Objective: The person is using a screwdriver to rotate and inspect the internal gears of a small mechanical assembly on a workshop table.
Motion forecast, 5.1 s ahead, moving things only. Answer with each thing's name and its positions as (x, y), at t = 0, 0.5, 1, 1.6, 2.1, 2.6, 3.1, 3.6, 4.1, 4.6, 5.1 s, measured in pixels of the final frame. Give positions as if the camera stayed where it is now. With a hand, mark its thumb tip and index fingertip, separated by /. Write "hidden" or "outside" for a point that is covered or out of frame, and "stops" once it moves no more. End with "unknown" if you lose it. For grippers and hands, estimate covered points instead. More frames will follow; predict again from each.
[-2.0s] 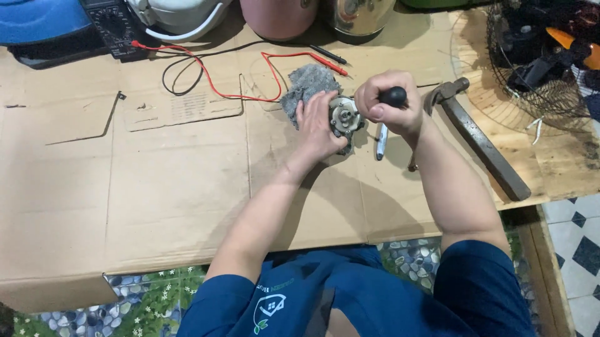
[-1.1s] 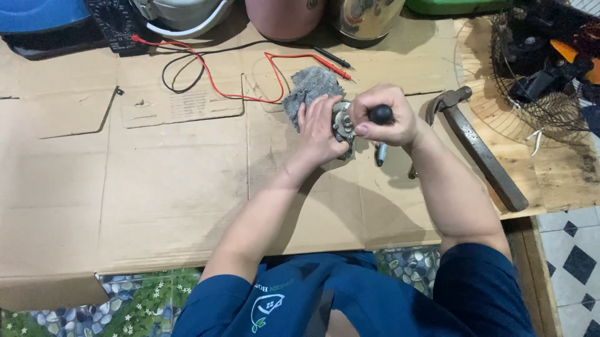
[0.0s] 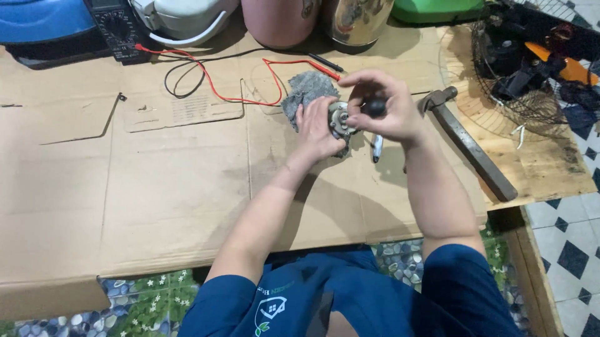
black-handled screwdriver: (374, 108) (389, 105) (380, 97) (380, 100) (386, 116) (381, 125) (381, 129) (381, 122) (374, 107) (363, 99) (388, 108)
left hand: (337, 141)/(335, 100) (336, 142)/(333, 101) (339, 142)/(337, 99) (340, 144)/(337, 94) (340, 143)/(336, 93) (344, 140)/(334, 89) stops
right hand: (342, 121)/(340, 85) (374, 80)/(378, 80) (377, 100)/(365, 96) (364, 110)/(356, 112) (410, 95)/(413, 96) (403, 106)/(398, 112) (409, 123)/(407, 122) (391, 107)/(396, 102) (403, 72)/(387, 72) (342, 82)/(347, 87) (434, 71)/(429, 74)

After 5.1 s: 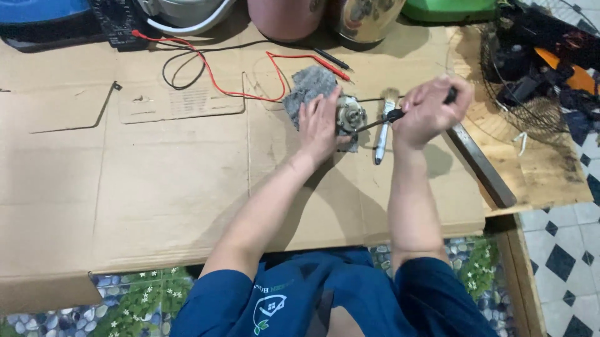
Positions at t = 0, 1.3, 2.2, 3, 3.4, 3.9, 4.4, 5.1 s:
black-handled screwdriver: (398, 113) (395, 123) (383, 106) (378, 113) (384, 152) (353, 119) (375, 109) (390, 97)
right hand: (450, 78)/(444, 81) (414, 119)/(413, 115) (375, 100)/(373, 100) (346, 114)/(354, 120) (379, 133)/(372, 137) (355, 112)/(342, 98) (356, 113)/(350, 110) (404, 82)/(402, 65)

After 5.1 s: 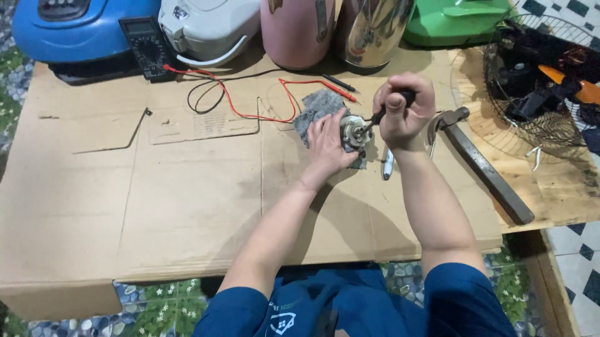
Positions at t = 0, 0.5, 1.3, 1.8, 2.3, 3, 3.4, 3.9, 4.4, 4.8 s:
black-handled screwdriver: (382, 112) (359, 95) (369, 78) (379, 104) (385, 86) (373, 113) (366, 114) (360, 104) (361, 113) (362, 125)
right hand: (394, 98)/(393, 84) (362, 86)/(349, 79) (367, 66)/(359, 68) (377, 85)/(385, 92) (374, 65)/(370, 82) (380, 89)/(367, 105) (390, 81)/(374, 95) (369, 77)/(351, 71) (369, 100)/(350, 93) (376, 105)/(371, 91)

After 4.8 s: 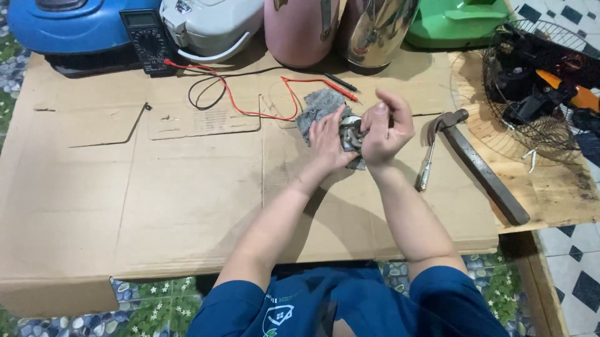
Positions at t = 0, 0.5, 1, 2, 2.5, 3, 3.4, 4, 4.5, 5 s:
right hand: (382, 104)/(378, 90) (369, 102)/(365, 85) (380, 103)/(382, 99) (359, 107)/(356, 114) (347, 121)/(336, 110) (367, 117)/(357, 92) (343, 122)/(340, 103) (360, 110)/(362, 100) (360, 121)/(367, 120) (366, 124)/(361, 112)

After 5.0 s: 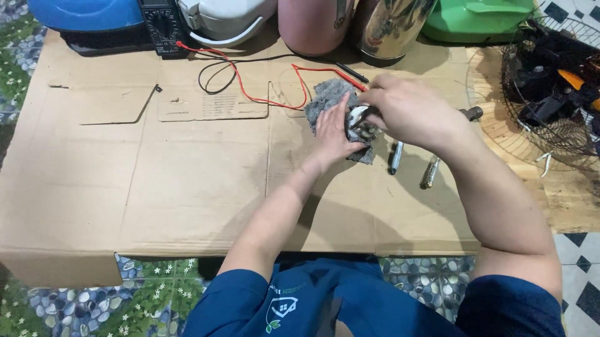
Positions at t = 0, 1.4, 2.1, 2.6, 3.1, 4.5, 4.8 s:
black-handled screwdriver: (369, 112) (367, 111) (367, 110) (368, 109) (393, 94) (376, 112) (368, 113)
right hand: (370, 117)/(366, 104) (387, 98)/(388, 112) (369, 112)/(361, 118) (369, 98)/(388, 95) (398, 102)/(399, 85) (379, 115)/(385, 107) (370, 121)/(377, 111)

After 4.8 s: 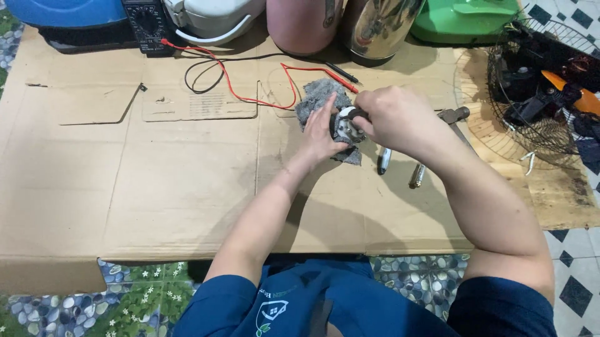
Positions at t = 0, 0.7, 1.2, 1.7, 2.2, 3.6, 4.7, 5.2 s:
black-handled screwdriver: (356, 113) (357, 111) (415, 104) (402, 142) (404, 132) (382, 112) (379, 107) (372, 92)
left hand: (347, 147)/(333, 94) (350, 148)/(335, 93) (357, 147)/(337, 94) (334, 154)/(339, 98) (339, 153)/(339, 98) (342, 153)/(336, 97) (342, 151)/(338, 98) (346, 149)/(340, 96)
right hand: (358, 121)/(366, 112) (364, 104)/(364, 112) (429, 106)/(428, 98) (402, 136)/(408, 124) (395, 130)/(403, 126) (370, 102)/(384, 102) (364, 97)/(380, 98) (354, 109)/(354, 103)

